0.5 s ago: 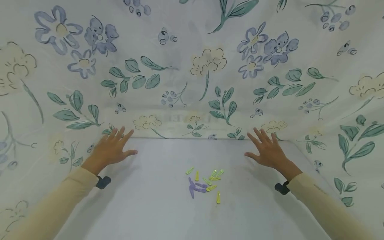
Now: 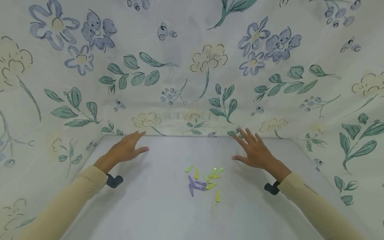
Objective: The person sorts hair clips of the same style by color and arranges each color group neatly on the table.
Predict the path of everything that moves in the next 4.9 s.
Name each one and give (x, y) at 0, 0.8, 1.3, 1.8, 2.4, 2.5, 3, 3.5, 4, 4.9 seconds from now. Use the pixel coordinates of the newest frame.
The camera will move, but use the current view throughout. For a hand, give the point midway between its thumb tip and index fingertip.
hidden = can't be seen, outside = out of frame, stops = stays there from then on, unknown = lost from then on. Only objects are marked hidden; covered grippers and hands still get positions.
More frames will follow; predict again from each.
left hand: (143, 141) (161, 151) (172, 156) (178, 161) (186, 169) (186, 170) (184, 166) (185, 169) (183, 167) (186, 172)
right hand: (230, 147) (213, 163) (207, 170) (201, 175) (200, 180) (200, 180) (203, 176) (205, 174) (203, 168) (202, 174)

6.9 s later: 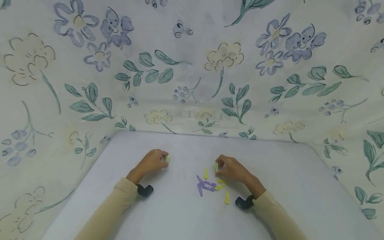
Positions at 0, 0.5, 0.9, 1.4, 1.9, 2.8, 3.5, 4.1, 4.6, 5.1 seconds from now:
light green hair clip: (217, 167) (215, 168) (215, 166) (214, 166) (213, 167) (204, 158) (186, 155) (173, 155) (169, 158) (169, 159)
right hand: (212, 170) (210, 170) (210, 168) (210, 167) (209, 167) (199, 160) (181, 156) (168, 156) (164, 160) (165, 161)

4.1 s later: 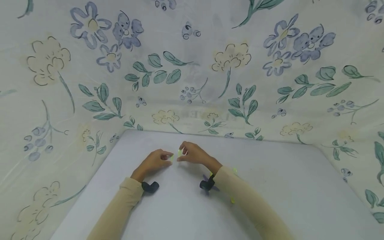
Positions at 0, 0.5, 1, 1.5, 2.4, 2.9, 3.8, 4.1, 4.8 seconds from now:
right hand: (175, 155) (171, 158) (171, 159) (171, 160) (172, 160) (172, 160) (173, 154) (181, 150) (206, 154)

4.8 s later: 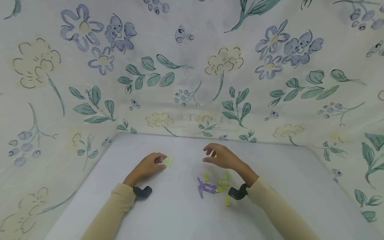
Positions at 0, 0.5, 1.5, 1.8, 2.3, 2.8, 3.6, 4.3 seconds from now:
light green hair clip: (229, 175) (229, 175) (230, 173) (230, 174) (232, 173) (234, 171) stops
right hand: (200, 157) (220, 162) (226, 175) (225, 176) (228, 176) (230, 173) stops

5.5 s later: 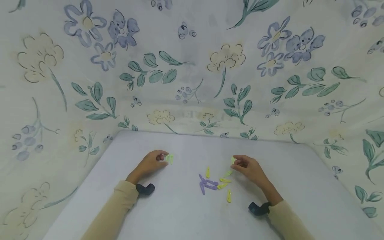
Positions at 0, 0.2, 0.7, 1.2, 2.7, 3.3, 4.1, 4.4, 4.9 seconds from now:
light green hair clip: (233, 161) (228, 159) (209, 152) (187, 150) (175, 159) stops
right hand: (229, 162) (224, 161) (204, 154) (182, 151) (171, 160) (171, 161) (171, 160) (171, 160) (173, 155)

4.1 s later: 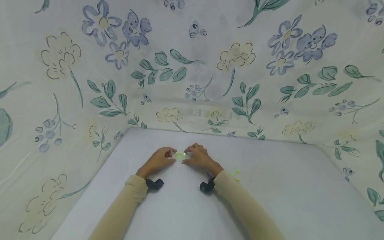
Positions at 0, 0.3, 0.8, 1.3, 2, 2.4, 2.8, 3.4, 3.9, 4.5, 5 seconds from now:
right hand: (179, 157) (179, 158) (181, 152) (196, 149) (222, 162) (233, 170) (233, 173) (231, 172) (232, 170) stops

